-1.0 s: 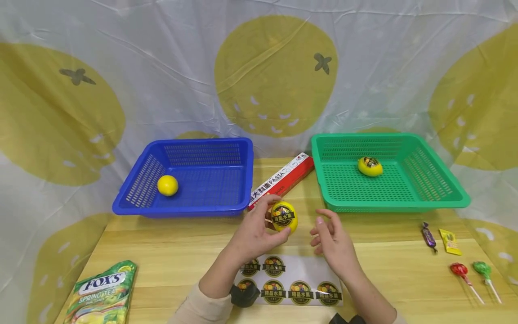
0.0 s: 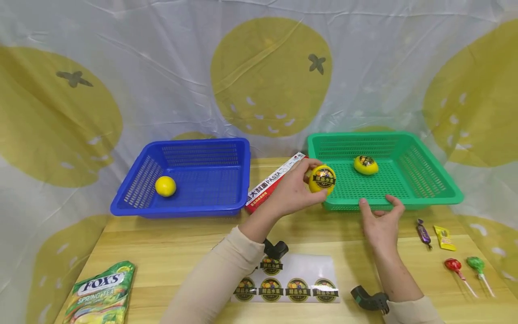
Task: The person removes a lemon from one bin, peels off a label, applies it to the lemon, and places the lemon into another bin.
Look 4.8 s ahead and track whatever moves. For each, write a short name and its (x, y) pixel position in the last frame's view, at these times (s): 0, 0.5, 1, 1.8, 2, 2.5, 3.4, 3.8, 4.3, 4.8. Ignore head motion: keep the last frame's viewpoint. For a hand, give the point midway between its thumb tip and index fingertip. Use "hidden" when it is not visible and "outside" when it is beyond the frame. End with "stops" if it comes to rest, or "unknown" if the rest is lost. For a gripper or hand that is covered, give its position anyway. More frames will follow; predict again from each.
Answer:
yellow lemon: (322, 180) (342, 172) (337, 179) (349, 161) stops
yellow lemon: (165, 186) (165, 186) (165, 186) (165, 186) (165, 186) (165, 186) (165, 186) (165, 186) (168, 183) (176, 162)
left hand: (320, 179) (340, 171) (335, 177) (319, 193) (303, 206) (204, 183) (165, 177) (166, 181) (167, 182) (175, 164)
right hand: (372, 197) (373, 197) (373, 197) (372, 197) (365, 197) (267, 211) (234, 196) stops

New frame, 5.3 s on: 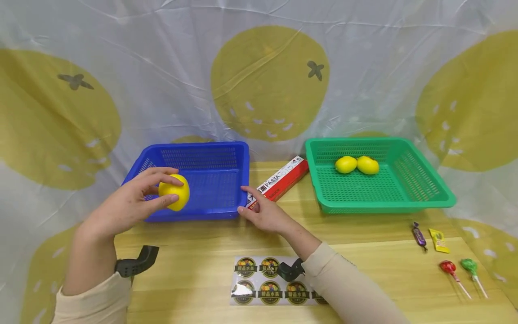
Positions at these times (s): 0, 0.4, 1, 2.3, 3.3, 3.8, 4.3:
yellow lemon: (174, 192) (197, 223) (273, 240) (280, 237) stops
left hand: (174, 195) (195, 219) (271, 237) (273, 235) (261, 278) stops
right hand: (235, 199) (252, 219) (294, 258) (296, 274) (278, 276) (276, 274) (278, 265)

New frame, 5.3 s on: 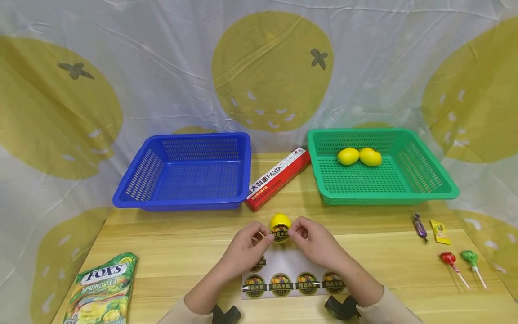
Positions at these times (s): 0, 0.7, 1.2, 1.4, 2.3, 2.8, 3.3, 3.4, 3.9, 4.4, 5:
yellow lemon: (281, 225) (281, 225) (282, 216) (283, 205) (282, 201) (289, 200) (292, 206) (291, 206) (280, 202) (266, 211) (260, 217)
round black and gold sticker: (280, 233) (280, 220) (282, 213) (282, 206) (282, 201) (289, 204) (291, 208) (290, 208) (278, 203) (262, 216) (252, 223)
left hand: (267, 240) (267, 227) (269, 218) (269, 211) (269, 206) (276, 210) (278, 209) (277, 209) (265, 192) (259, 195) (252, 193)
right hand: (285, 236) (284, 220) (286, 210) (287, 204) (287, 200) (285, 193) (285, 195) (288, 194) (278, 194) (263, 212) (257, 219)

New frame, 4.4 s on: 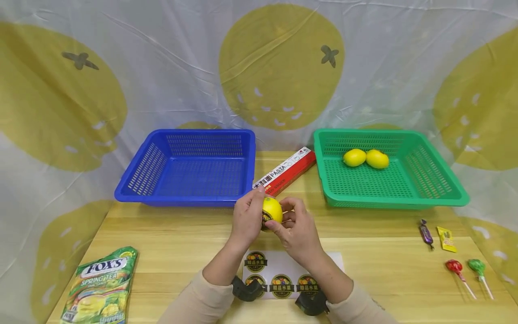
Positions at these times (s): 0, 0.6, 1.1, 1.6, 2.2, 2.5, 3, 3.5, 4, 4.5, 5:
yellow lemon: (270, 212) (263, 218) (278, 208) (285, 202) (278, 205) (276, 207) (274, 210) (278, 203) (280, 207) (278, 208) (310, 186)
round black and gold sticker: (265, 217) (255, 224) (276, 206) (285, 201) (281, 209) (275, 211) (273, 214) (276, 209) (275, 211) (276, 211) (311, 185)
left hand: (263, 195) (256, 193) (269, 190) (283, 204) (273, 196) (269, 196) (268, 197) (276, 202) (277, 207) (277, 206) (310, 185)
right hand: (267, 213) (260, 219) (276, 200) (285, 195) (271, 204) (267, 208) (265, 212) (273, 209) (333, 208) (389, 192) (387, 192)

